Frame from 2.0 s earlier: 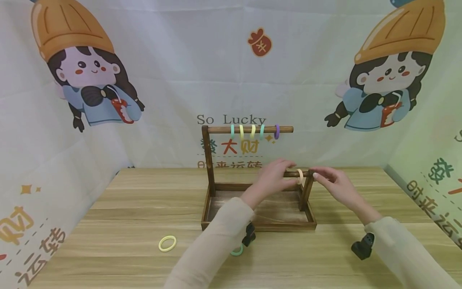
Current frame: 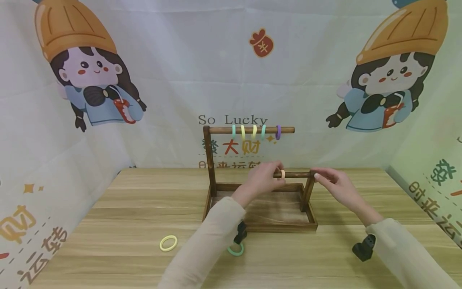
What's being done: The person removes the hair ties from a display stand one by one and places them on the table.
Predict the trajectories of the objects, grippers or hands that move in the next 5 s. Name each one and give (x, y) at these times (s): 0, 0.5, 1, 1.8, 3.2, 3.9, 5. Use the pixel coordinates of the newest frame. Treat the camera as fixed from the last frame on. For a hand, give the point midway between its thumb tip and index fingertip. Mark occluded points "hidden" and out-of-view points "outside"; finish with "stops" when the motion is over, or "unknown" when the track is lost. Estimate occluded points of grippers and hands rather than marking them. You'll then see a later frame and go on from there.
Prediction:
peach hair tie: (282, 174) (273, 174) (264, 174) (249, 178) (259, 217) (266, 243) (264, 250)
left hand: (275, 174) (267, 175) (259, 172) (247, 175) (256, 214) (261, 237) (260, 229)

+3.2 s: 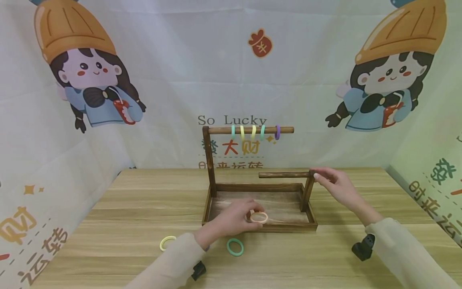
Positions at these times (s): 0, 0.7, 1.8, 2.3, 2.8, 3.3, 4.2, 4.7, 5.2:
peach hair tie: (258, 218) (265, 243) (264, 250) stops
left hand: (255, 214) (261, 238) (260, 229) (228, 207) (206, 211) stops
right hand: (302, 170) (302, 170) (302, 170) (301, 157) (293, 136) (278, 131) (267, 132) (267, 132) (271, 132)

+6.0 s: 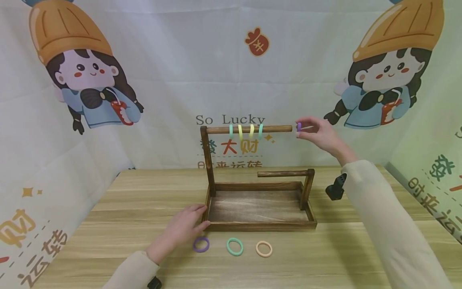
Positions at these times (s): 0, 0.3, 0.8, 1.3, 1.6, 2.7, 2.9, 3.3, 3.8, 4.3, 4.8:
purple hair tie: (298, 128) (302, 131) (306, 136) (306, 145) (305, 153) (306, 175) (305, 183) (299, 203) (295, 224) (294, 236) (295, 243)
right hand: (286, 130) (289, 132) (293, 136) (293, 142) (292, 149) (293, 172) (291, 180) (286, 199) (282, 218) (281, 230) (282, 237)

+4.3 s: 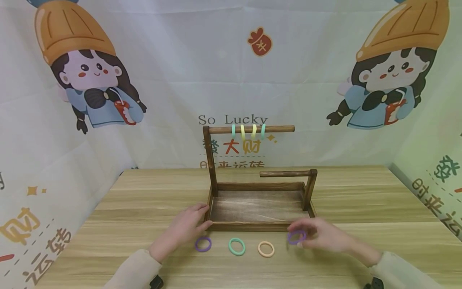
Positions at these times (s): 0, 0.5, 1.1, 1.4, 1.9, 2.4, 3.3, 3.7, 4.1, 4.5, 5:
purple hair tie: (297, 237) (297, 244) (295, 245) stops
right hand: (284, 230) (284, 237) (283, 238) (285, 228) (293, 191) (297, 163) (286, 127) (274, 120) (263, 122) (256, 129) (253, 131)

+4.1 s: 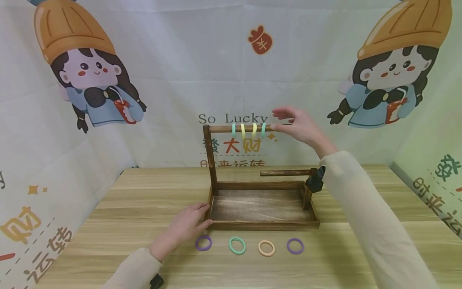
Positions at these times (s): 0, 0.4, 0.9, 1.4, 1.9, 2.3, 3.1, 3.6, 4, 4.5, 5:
mint green hair tie: (263, 130) (263, 130) (263, 129) (270, 129) (282, 128) (289, 127) (308, 127) (317, 136) (322, 143) (325, 151) (326, 164)
right hand: (263, 121) (256, 128) (253, 130) (259, 131) (270, 130) (276, 129) (294, 129) (301, 135) (305, 140) (308, 147) (310, 160)

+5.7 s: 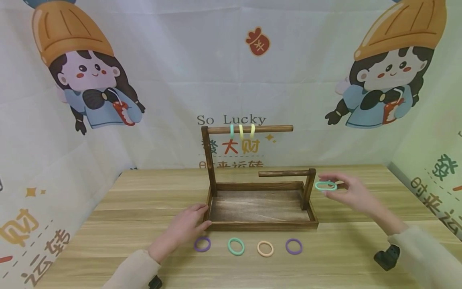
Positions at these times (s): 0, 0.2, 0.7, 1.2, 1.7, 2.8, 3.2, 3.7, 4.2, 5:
mint green hair tie: (326, 185) (326, 195) (325, 216) (324, 233) (322, 240) (322, 244) stops
right hand: (309, 181) (309, 189) (308, 209) (307, 226) (305, 234) (308, 229) (308, 212) (306, 189) (301, 168) (289, 139)

